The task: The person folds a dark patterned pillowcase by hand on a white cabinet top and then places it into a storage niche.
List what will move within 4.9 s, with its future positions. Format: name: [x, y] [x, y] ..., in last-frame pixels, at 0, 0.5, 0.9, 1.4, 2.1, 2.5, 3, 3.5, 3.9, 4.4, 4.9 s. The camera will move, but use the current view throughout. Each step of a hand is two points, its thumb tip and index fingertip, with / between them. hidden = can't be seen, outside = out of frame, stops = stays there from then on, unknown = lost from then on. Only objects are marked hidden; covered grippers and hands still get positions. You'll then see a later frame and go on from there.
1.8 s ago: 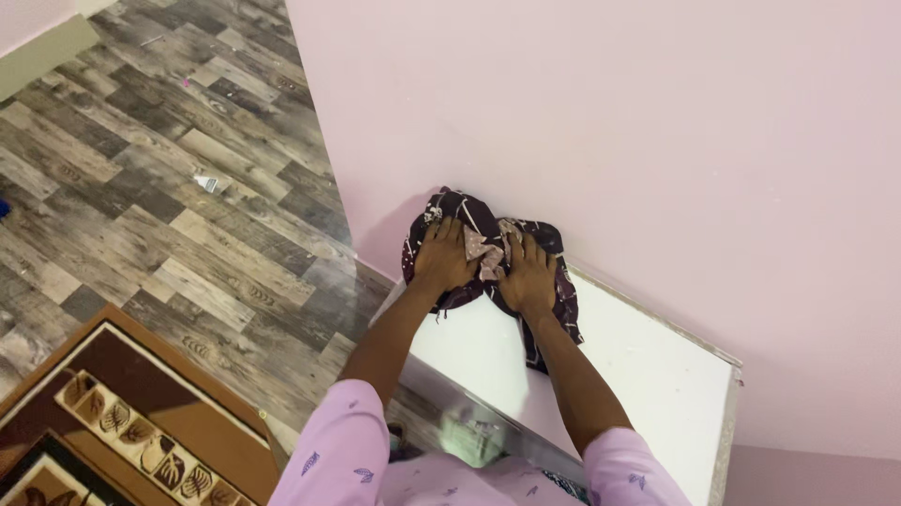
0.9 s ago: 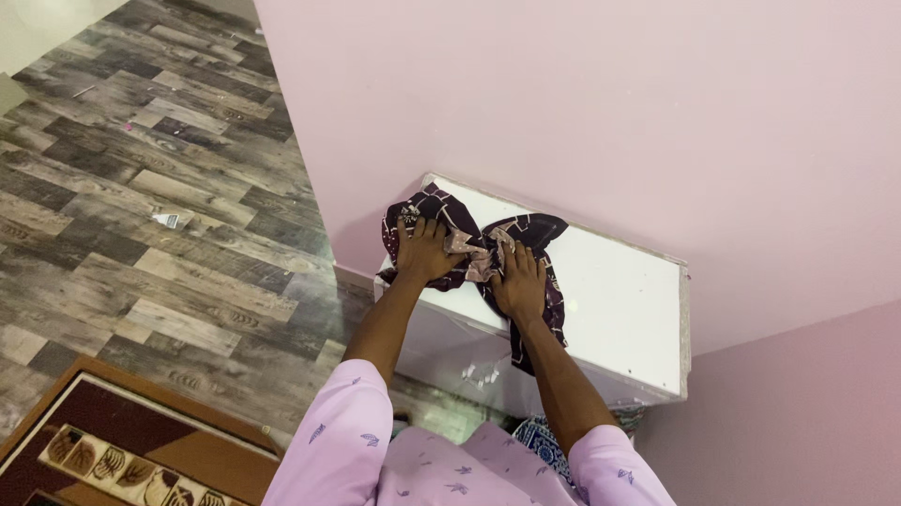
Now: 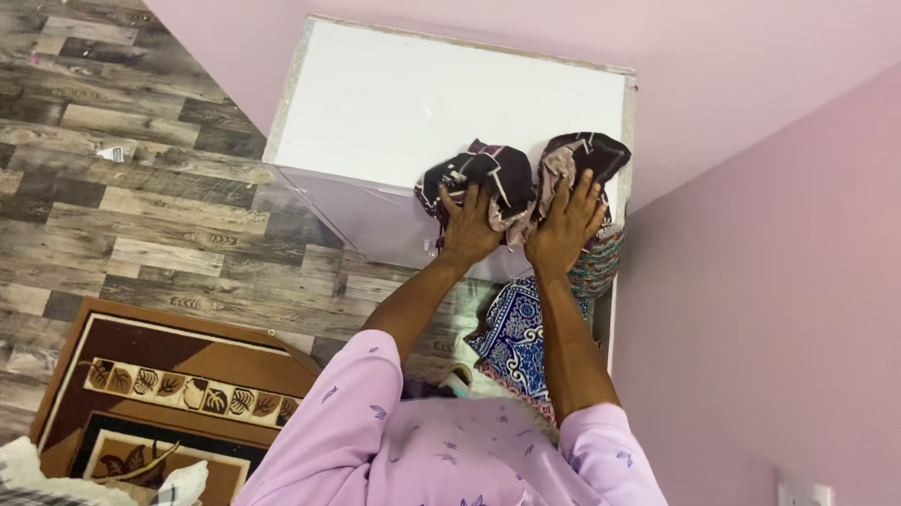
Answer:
dark patterned pillowcase: [521, 197] [506, 207] [388, 224] [469, 229] [523, 225] [511, 190] [410, 155] [390, 70] [387, 52] [406, 49] [578, 83]
left hand: [512, 217]/[498, 183] [470, 234]/[481, 217] [352, 228]/[329, 218] [461, 228]/[456, 237] [517, 216]/[507, 225] [490, 193]/[482, 206] [405, 172]/[348, 139] [380, 87]/[342, 43] [384, 68]/[342, 25] [406, 63]/[370, 27] [574, 106]/[551, 77]
right hand: [546, 211]/[568, 173] [491, 208]/[531, 197] [388, 236]/[402, 226] [472, 236]/[476, 238] [526, 231]/[526, 237] [502, 198]/[510, 190] [435, 160]/[469, 126] [416, 98]/[447, 64] [413, 73]/[439, 34] [435, 72]/[449, 49] [598, 97]/[623, 69]

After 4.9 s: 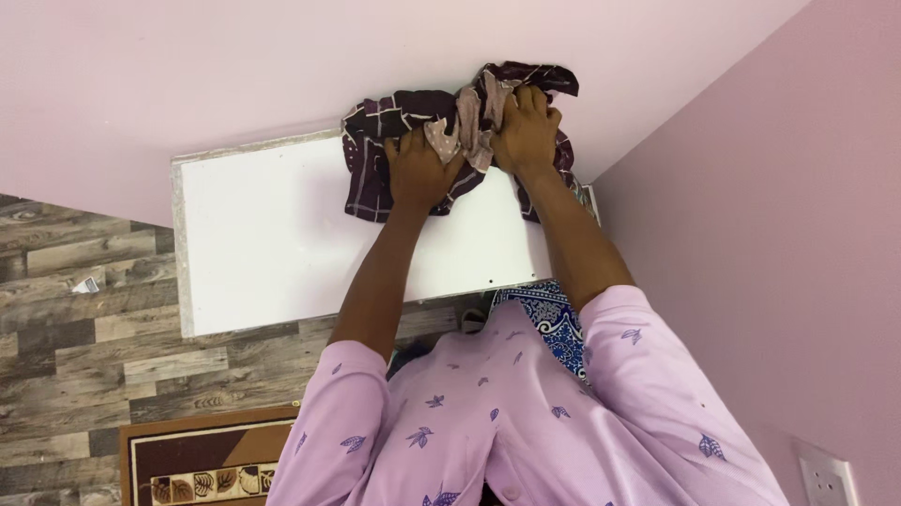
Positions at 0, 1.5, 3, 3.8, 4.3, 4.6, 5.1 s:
dark patterned pillowcase: [462, 129] [304, 270] [259, 175] [302, 296] [357, 327] [384, 304] [361, 301]
left hand: [466, 156]/[433, 130] [280, 294]/[225, 290] [225, 189]/[199, 184] [279, 291]/[253, 272] [357, 335]/[329, 307] [371, 319]/[340, 307] [342, 306]/[346, 305]
right hand: [487, 137]/[502, 100] [362, 262]/[388, 220] [293, 180]/[303, 147] [342, 312]/[335, 290] [364, 358]/[362, 337] [396, 325]/[400, 311] [401, 284]/[403, 281]

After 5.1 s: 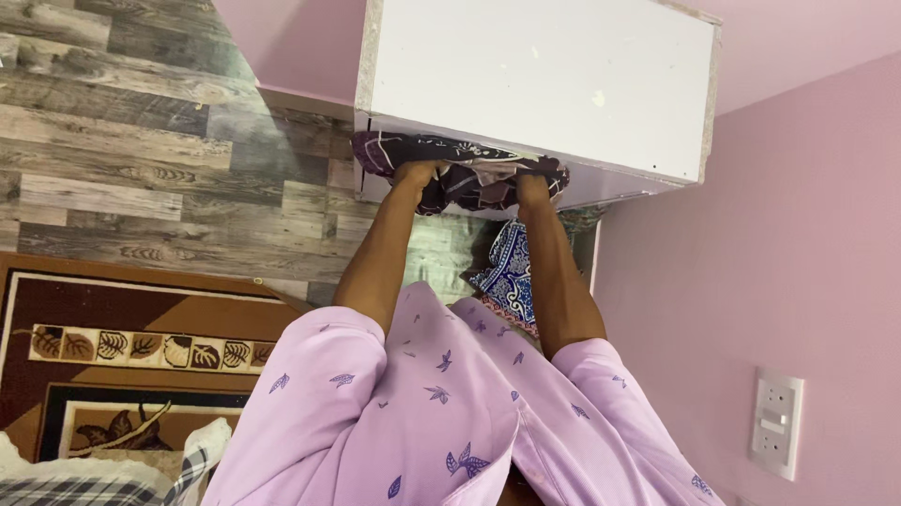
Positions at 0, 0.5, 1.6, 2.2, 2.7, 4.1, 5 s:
dark patterned pillowcase: [465, 166] [474, 171] [527, 196] [634, 170] [645, 74] [578, 101] [542, 120]
left hand: [448, 163]/[437, 169] [464, 164]/[449, 171] [482, 189]/[484, 189] [515, 119]/[488, 97] [422, 64]/[392, 74] [435, 173]/[431, 167] [411, 93]/[380, 31]
right hand: [523, 157]/[515, 159] [536, 176]/[527, 171] [570, 201]/[567, 205] [755, 179]/[801, 168] [798, 130]/[824, 116] [710, 175]/[705, 162] [659, 68]/[669, 44]

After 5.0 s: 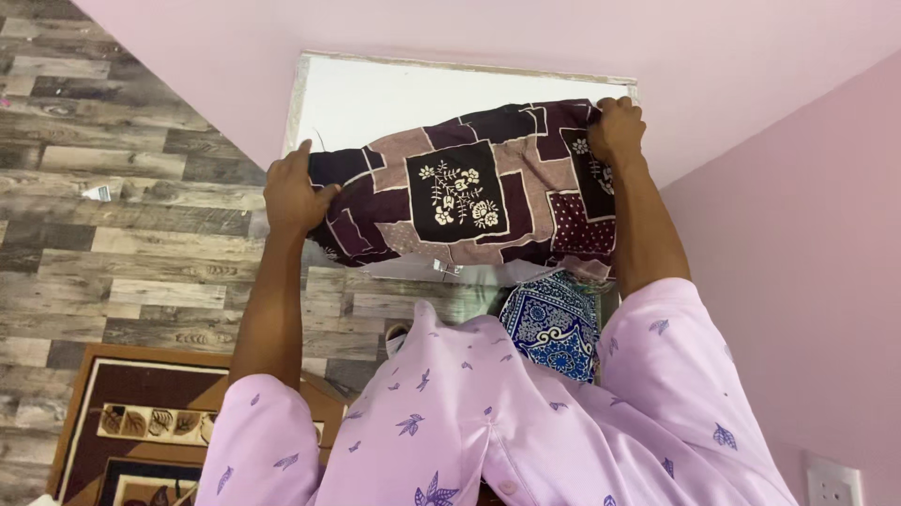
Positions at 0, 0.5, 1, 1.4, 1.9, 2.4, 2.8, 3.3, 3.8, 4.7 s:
dark patterned pillowcase: [472, 190] [486, 173] [267, 21] [487, 172] [493, 176] [488, 186] [491, 153] [486, 120] [464, 132] [479, 186]
left hand: [332, 185]/[295, 141] [289, 124]/[277, 113] unknown
right hand: [597, 124]/[602, 100] [708, 94]/[706, 91] [819, 146]/[817, 131] [695, 256]/[698, 245] [735, 242]/[747, 239] [739, 246]/[752, 246] [793, 147]/[795, 141] [752, 40]/[763, 27] [583, 94]/[626, 68] [594, 165]/[643, 144]

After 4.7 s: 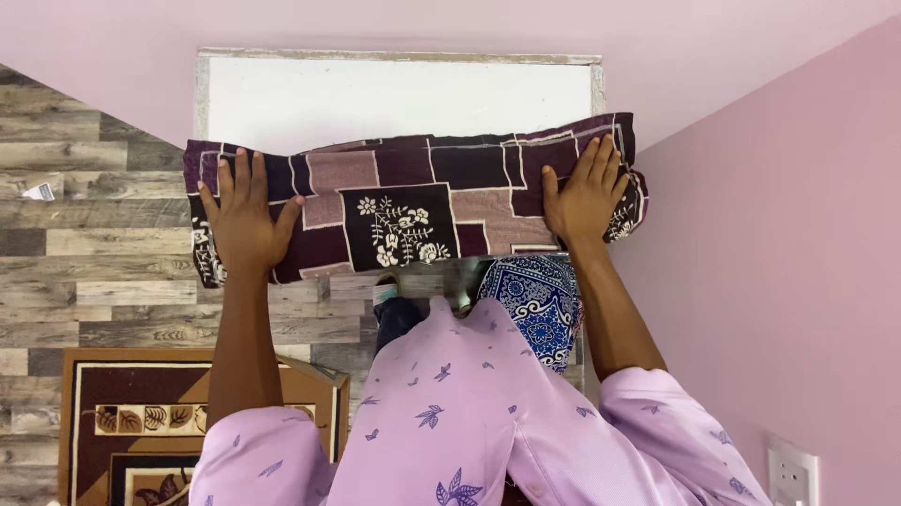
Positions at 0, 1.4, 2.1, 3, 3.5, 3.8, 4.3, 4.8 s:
dark patterned pillowcase: [418, 201] [412, 149] [408, 155] [422, 171] [422, 163] [428, 171] [431, 170] [431, 160]
left hand: [303, 195]/[254, 155] [294, 127]/[249, 80] [296, 137]/[251, 95] [360, 203]/[298, 177] [366, 215]/[305, 188] [369, 205]/[311, 174] [369, 204]/[312, 173] [363, 182]/[310, 142]
right hand: [546, 166]/[600, 138] [544, 108]/[619, 112] [528, 144]/[585, 127] [515, 154]/[564, 118] [522, 141]/[568, 106] [522, 150]/[569, 114] stops

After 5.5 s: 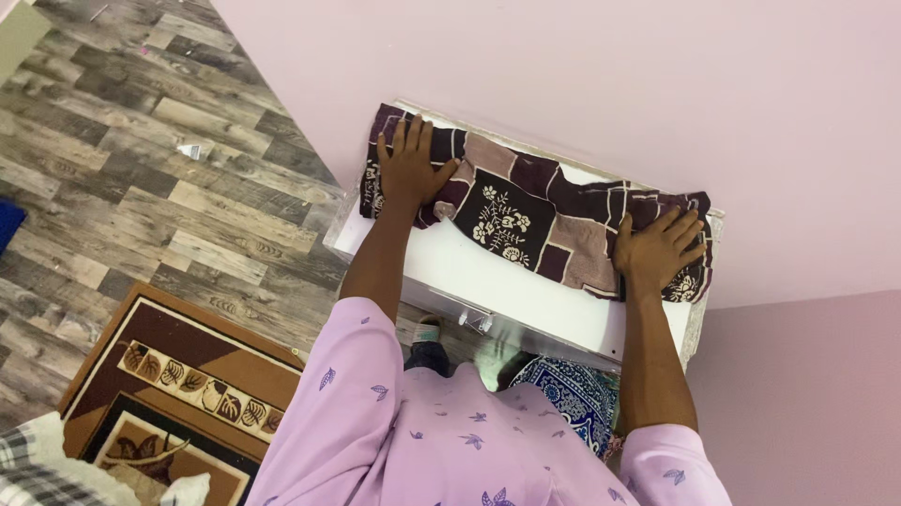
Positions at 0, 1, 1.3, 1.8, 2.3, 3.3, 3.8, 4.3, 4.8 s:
dark patterned pillowcase: [524, 208] [533, 194] [531, 241] [547, 288] [537, 295] [463, 327] [504, 311] [532, 334] [533, 351]
left hand: [456, 160]/[426, 118] [443, 163]/[407, 125] [440, 211]/[402, 174] [445, 270]/[401, 251] [431, 266]/[383, 277] [342, 276]/[350, 273] [342, 262]/[355, 261] [381, 283]/[395, 293] [406, 293]/[396, 294]
right hand: [628, 217]/[681, 208] [636, 205]/[690, 199] [621, 259]/[673, 244] [648, 311]/[703, 298] [666, 341]/[707, 337] [582, 352]/[577, 344] [680, 364]/[718, 389] [669, 373]/[705, 406] [662, 376]/[713, 401]

